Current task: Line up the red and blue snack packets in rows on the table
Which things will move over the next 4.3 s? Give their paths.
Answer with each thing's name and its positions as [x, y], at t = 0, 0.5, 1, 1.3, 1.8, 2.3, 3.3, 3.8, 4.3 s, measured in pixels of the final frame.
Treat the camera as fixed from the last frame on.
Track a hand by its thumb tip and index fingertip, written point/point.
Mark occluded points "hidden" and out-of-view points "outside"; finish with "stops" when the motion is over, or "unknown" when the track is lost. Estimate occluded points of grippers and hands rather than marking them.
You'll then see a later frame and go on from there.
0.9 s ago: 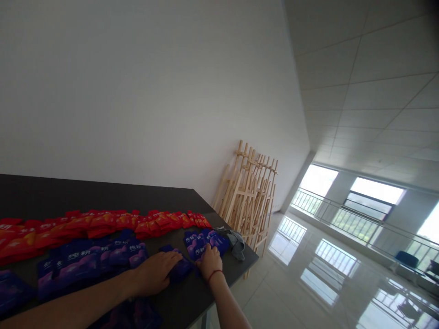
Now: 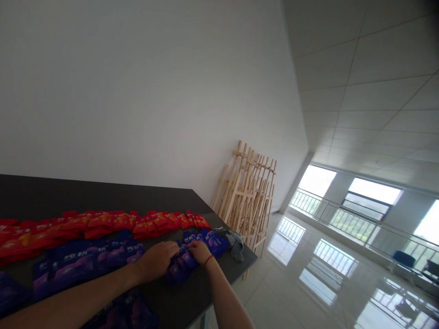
blue-purple snack packet: [195, 241] [192, 242] [196, 244] [193, 245] [191, 254] [186, 256] [183, 256] [183, 256] hidden
blue-purple snack packet: hidden hidden hidden hidden [201, 239] [199, 240] [194, 241] [195, 240] [174, 258]
left hand: [167, 260]/[178, 259] [179, 279]/[194, 264] [180, 277]/[194, 265] [178, 277]/[193, 264] [180, 269]/[190, 262] [192, 278]/[197, 261] [188, 282]/[196, 260] [188, 279]/[194, 261] [165, 253]/[178, 246]
right hand: [189, 249]/[184, 248] [191, 247]/[194, 239] [201, 236]/[199, 238] [192, 247]/[194, 244] [196, 253]/[194, 252] [201, 245]/[200, 242] [196, 246]/[195, 246] [200, 243]/[199, 246] [183, 253]/[182, 253]

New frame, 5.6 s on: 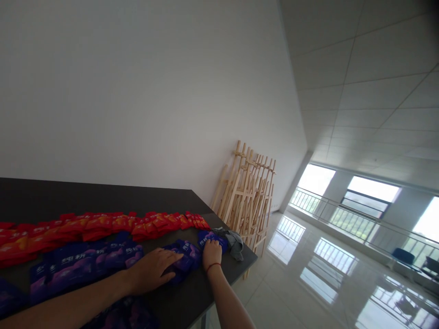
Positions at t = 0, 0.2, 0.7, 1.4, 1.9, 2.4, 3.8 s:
blue-purple snack packet: [209, 241] [207, 242] [208, 241] [191, 253] stops
left hand: [172, 275]/[184, 259] [169, 278]/[181, 264] [170, 284]/[185, 263] [176, 276]/[185, 265] [188, 271]/[194, 257] [185, 271]/[192, 258] [184, 273]/[190, 256]
right hand: [211, 245]/[208, 244] [211, 244]/[209, 243] [208, 249]/[212, 241] [190, 255]/[188, 248] [202, 251]/[198, 246] [212, 248]/[211, 242] [210, 251]/[211, 244]

